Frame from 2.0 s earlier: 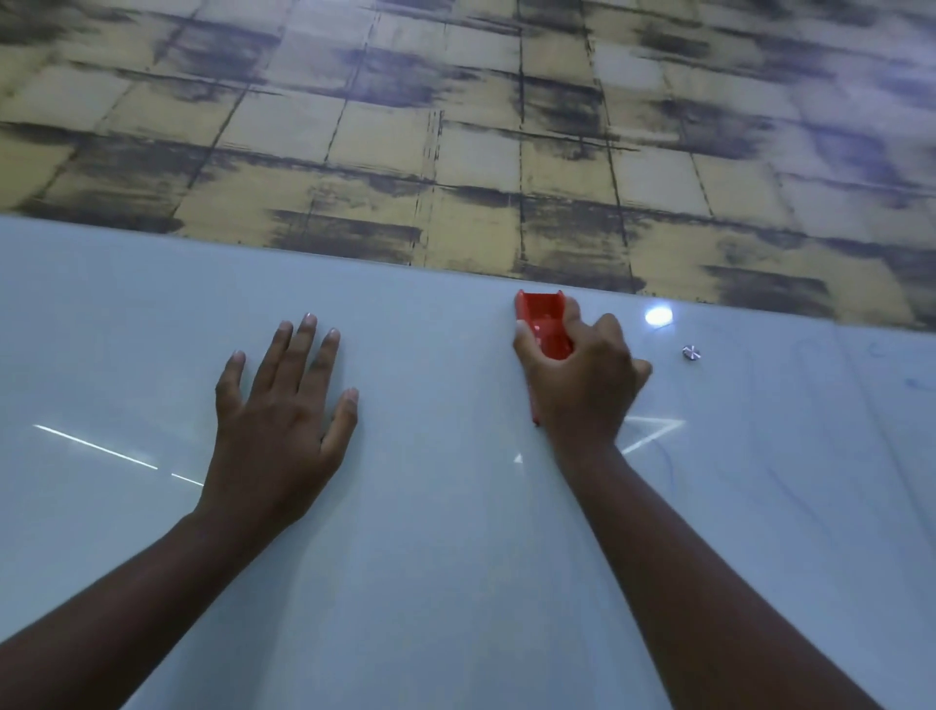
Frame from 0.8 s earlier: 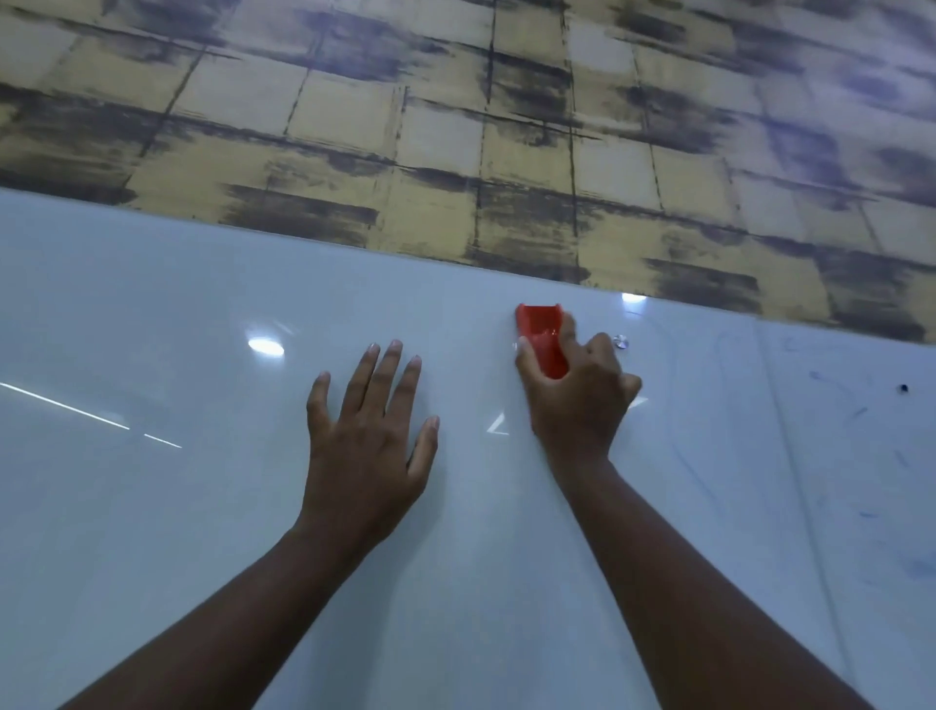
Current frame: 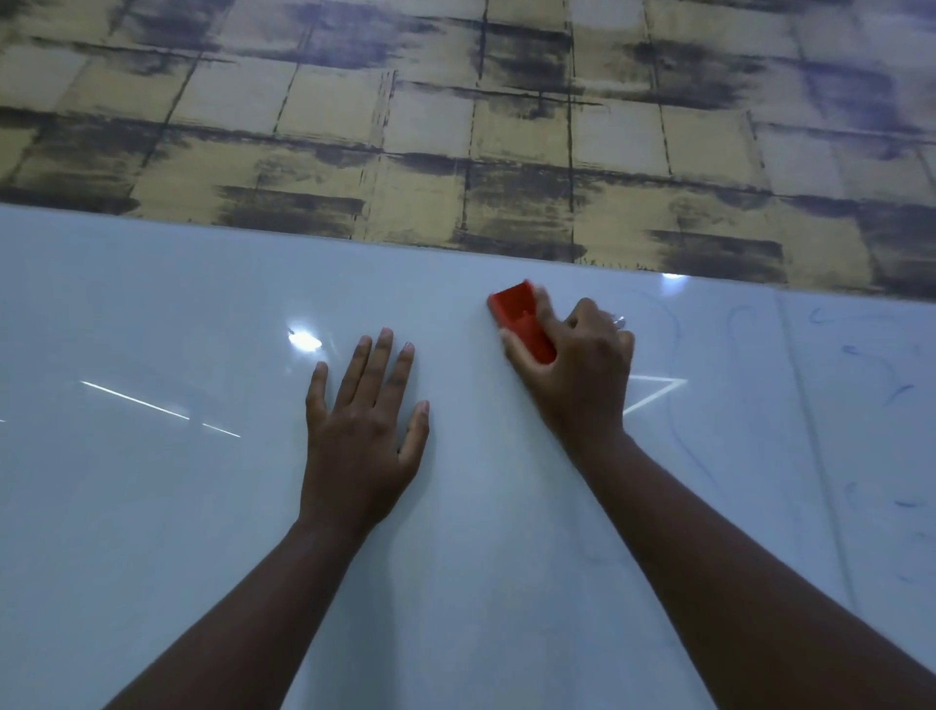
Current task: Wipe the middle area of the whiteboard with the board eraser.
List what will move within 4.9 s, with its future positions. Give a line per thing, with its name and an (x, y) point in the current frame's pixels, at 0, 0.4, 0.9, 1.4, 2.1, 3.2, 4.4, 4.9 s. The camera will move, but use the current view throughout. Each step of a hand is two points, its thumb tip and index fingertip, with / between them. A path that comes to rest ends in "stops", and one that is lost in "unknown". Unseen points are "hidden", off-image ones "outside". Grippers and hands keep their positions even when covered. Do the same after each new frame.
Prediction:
red board eraser: (535, 331) (607, 379) (491, 489) (655, 475) outside (703, 651) outside outside
left hand: (413, 404)/(396, 343) (411, 412)/(394, 351) (409, 462)/(386, 395) (395, 522)/(378, 452) (387, 659)/(372, 575) outside/(347, 691) outside outside
right hand: (512, 336)/(544, 289) (593, 383)/(617, 334) (477, 496)/(501, 432) (643, 482)/(672, 429) outside/(498, 642) (691, 674)/(717, 600) outside outside

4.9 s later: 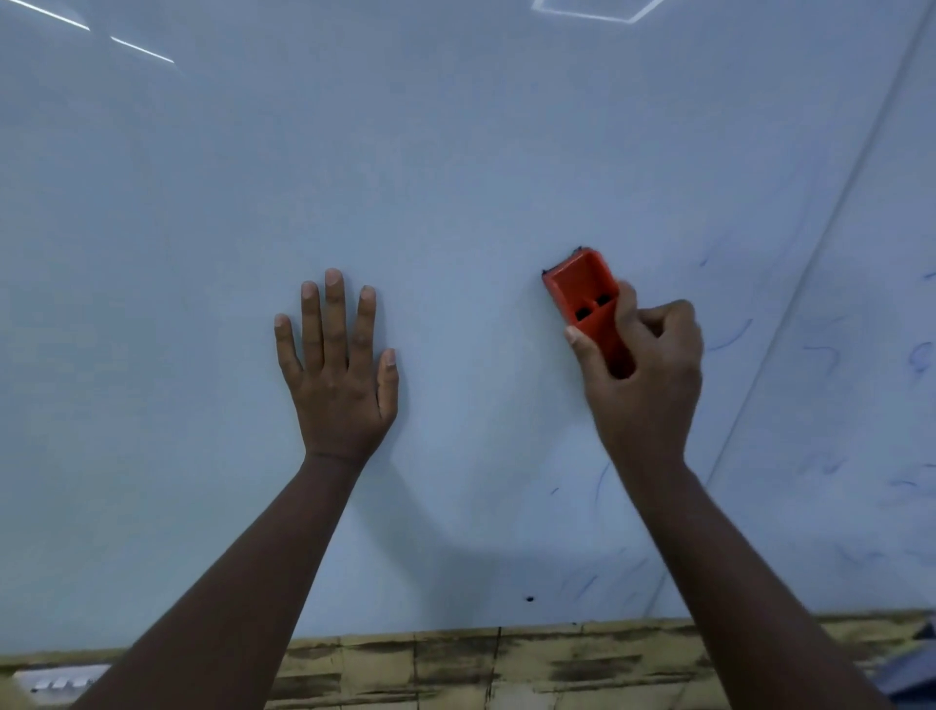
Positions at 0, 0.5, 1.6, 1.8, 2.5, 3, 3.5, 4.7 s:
red board eraser: (597, 313) (497, 475) (531, 492) (551, 458) (447, 631) (457, 618) (470, 616) (630, 601)
left hand: (374, 342)/(346, 286) (381, 381)/(355, 329) (394, 437)/(371, 390) (397, 446)/(373, 399) (412, 473)/(388, 427) (417, 490)/(402, 445) (430, 525)/(410, 483) (517, 519)/(513, 476)
right hand: (583, 328)/(630, 284) (505, 485)/(524, 436) (520, 514)/(551, 471) (534, 477)/(572, 440) (438, 672)/(458, 615) (465, 619)/(462, 630) (488, 612)/(472, 619) (653, 593)/(636, 604)

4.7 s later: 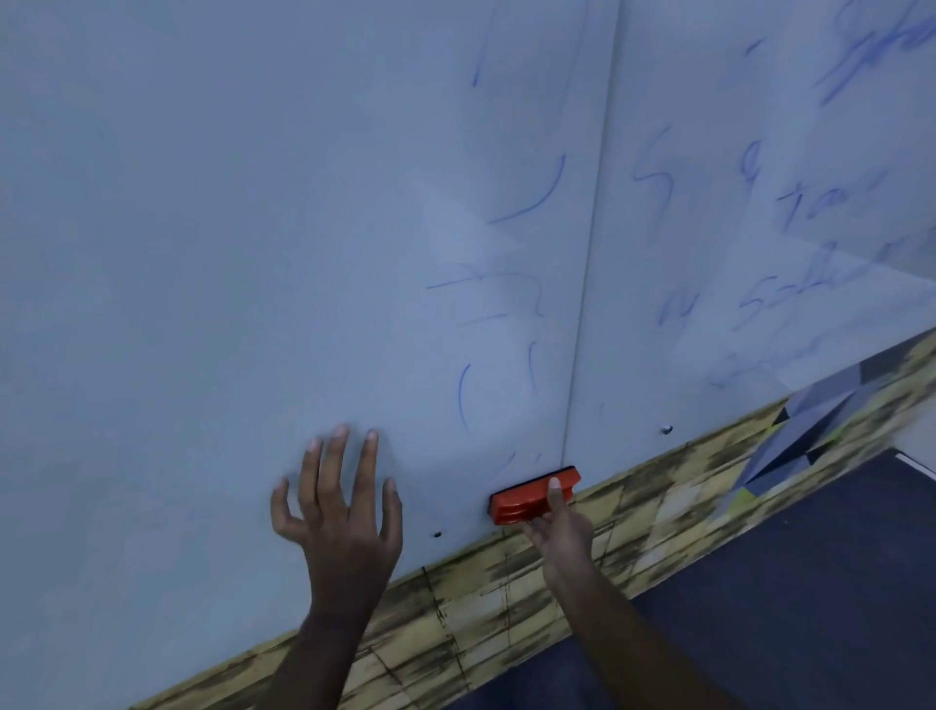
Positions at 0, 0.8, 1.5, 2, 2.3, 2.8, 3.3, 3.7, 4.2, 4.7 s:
red board eraser: (534, 496) (510, 504) (509, 446) (504, 514) (521, 482) (521, 518) (560, 406) (470, 494) (590, 326) (453, 396)
left hand: (379, 473)/(356, 430) (389, 455)/(364, 410) (405, 470)/(367, 432) (426, 483)/(372, 438) (430, 487)/(374, 440) (440, 498)/(376, 449) (446, 503)/(379, 451) (358, 416)/(326, 383) (329, 375)/(288, 323) (333, 378)/(292, 325)
right hand: (552, 482)/(541, 496) (508, 518)/(507, 482) (504, 467)/(523, 424) (511, 530)/(495, 512) (522, 511)/(527, 467) (524, 546)/(514, 513) (541, 418)/(573, 384) (463, 524)/(451, 474) (579, 324)/(599, 309) (438, 418)/(454, 351)

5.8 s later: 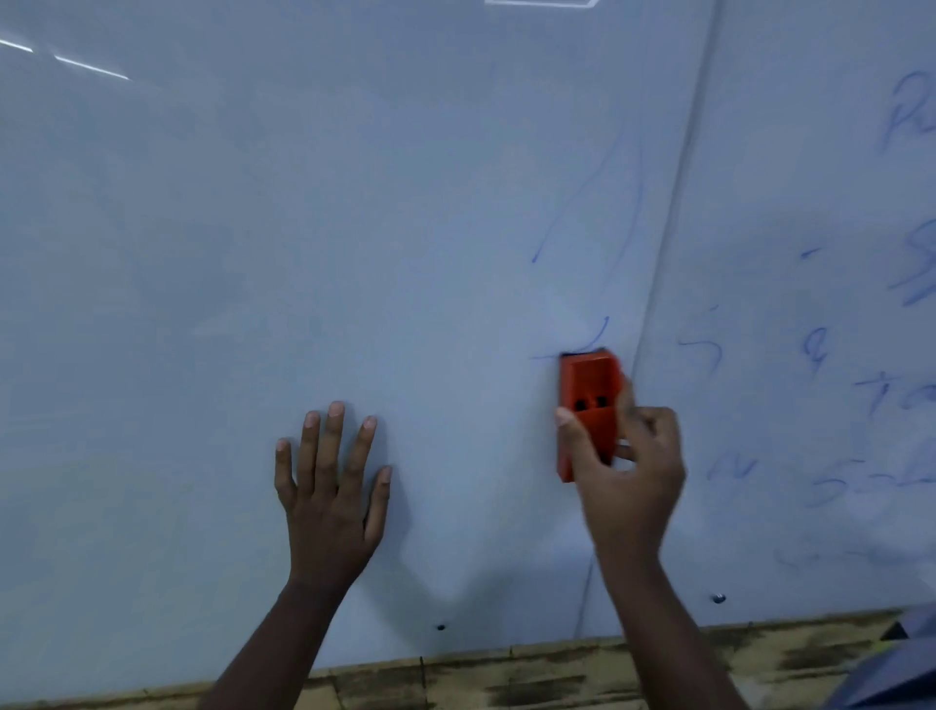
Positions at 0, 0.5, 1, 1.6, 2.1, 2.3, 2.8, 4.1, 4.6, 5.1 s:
red board eraser: (589, 411) (453, 419) (635, 335) (401, 313) (661, 203) (566, 208) (476, 165) outside outside outside
left hand: (376, 461)/(358, 416) (329, 321)/(287, 262) (332, 329)/(289, 267) (337, 331)/(291, 269) (334, 334)/(290, 273) (334, 333)/(292, 273) (296, 206)/(253, 135) (288, 18)/outside outside outside
right hand: (575, 408)/(622, 374) (425, 434)/(469, 374) (620, 318)/(676, 286) (379, 331)/(426, 257) (639, 182)/(713, 128) (523, 204)/(588, 144) (451, 189)/(505, 101) outside outside outside

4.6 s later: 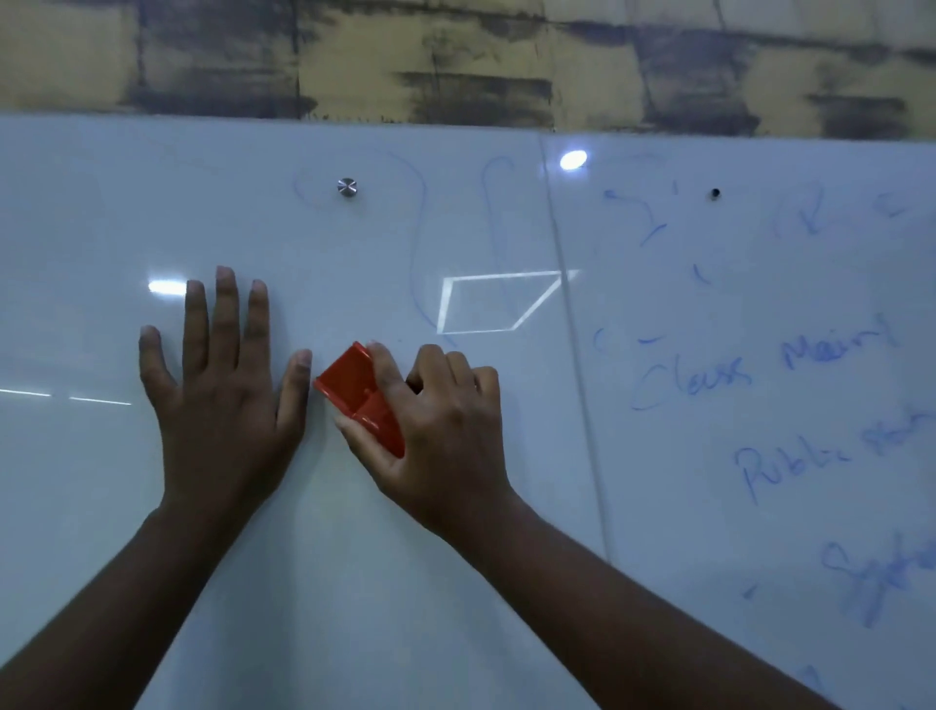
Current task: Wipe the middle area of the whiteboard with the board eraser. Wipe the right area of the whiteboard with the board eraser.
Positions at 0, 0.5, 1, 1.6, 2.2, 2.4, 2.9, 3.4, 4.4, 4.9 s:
red board eraser: (373, 403) (545, 292) (333, 317) (453, 199) (375, 130) (278, 163) (270, 218) (460, 219) (392, 238) (284, 219)
left hand: (294, 357)/(241, 285) (292, 364)/(243, 296) (287, 368)/(241, 297) (242, 246)/(187, 185) (258, 260)/(196, 196) (246, 255)/(152, 187) (185, 248)/(137, 199) (223, 271)/(176, 216) (226, 290)/(174, 229) (216, 307)/(176, 242)
right hand: (351, 409)/(391, 341) (530, 287)/(568, 243) (321, 317)/(346, 247) (431, 203)/(462, 157) (357, 149)/(346, 90) (269, 185)/(217, 125) (251, 244)/(236, 179) (465, 226)/(470, 179) (367, 254)/(379, 205) (250, 226)/(274, 179)

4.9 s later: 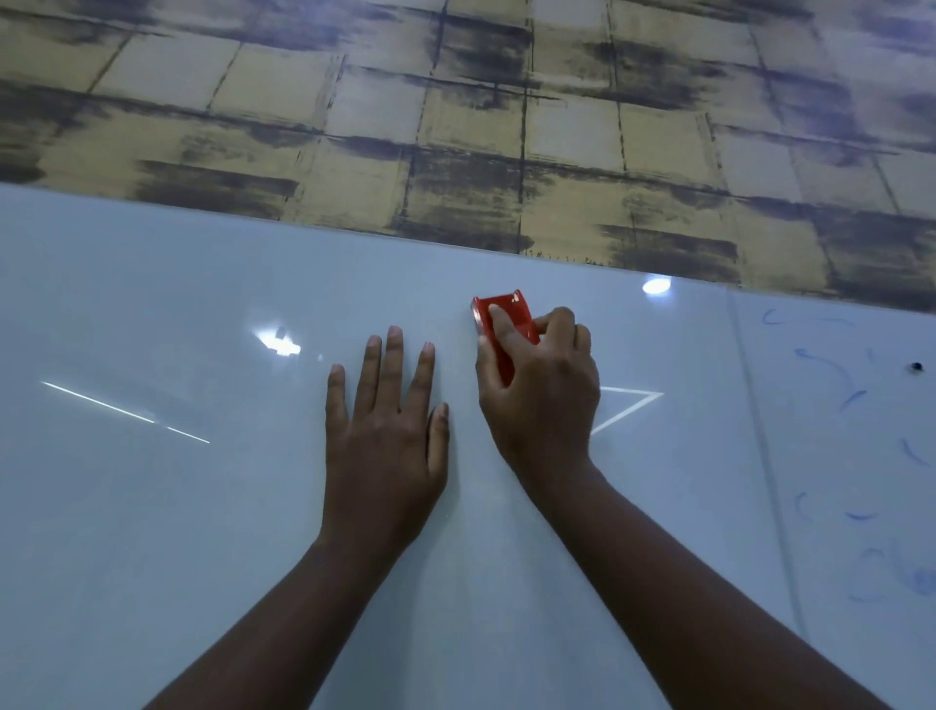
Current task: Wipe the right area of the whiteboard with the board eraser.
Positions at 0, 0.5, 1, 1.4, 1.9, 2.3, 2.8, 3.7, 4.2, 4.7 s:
red board eraser: (512, 338) (556, 398) (669, 509) (925, 515) (898, 471) (910, 413) (900, 358) (783, 335) (888, 328) (805, 349)
left hand: (437, 405)/(415, 343) (433, 446)/(412, 376) (541, 494)/(506, 408) (764, 516)/(706, 432) (798, 474)/(743, 401) (810, 403)/(759, 342) (752, 390)/(726, 336) (741, 393)/(714, 342) (738, 397)/(716, 345) (738, 401)/(712, 349)
right hand: (485, 341)/(509, 304) (537, 411)/(555, 368) (655, 527)/(648, 448) (917, 550)/(917, 449) (892, 496)/(904, 423) (900, 429)/(919, 371) (889, 371)/(911, 323) (777, 338)/(783, 307) (886, 324)/(894, 309) (807, 353)/(810, 320)

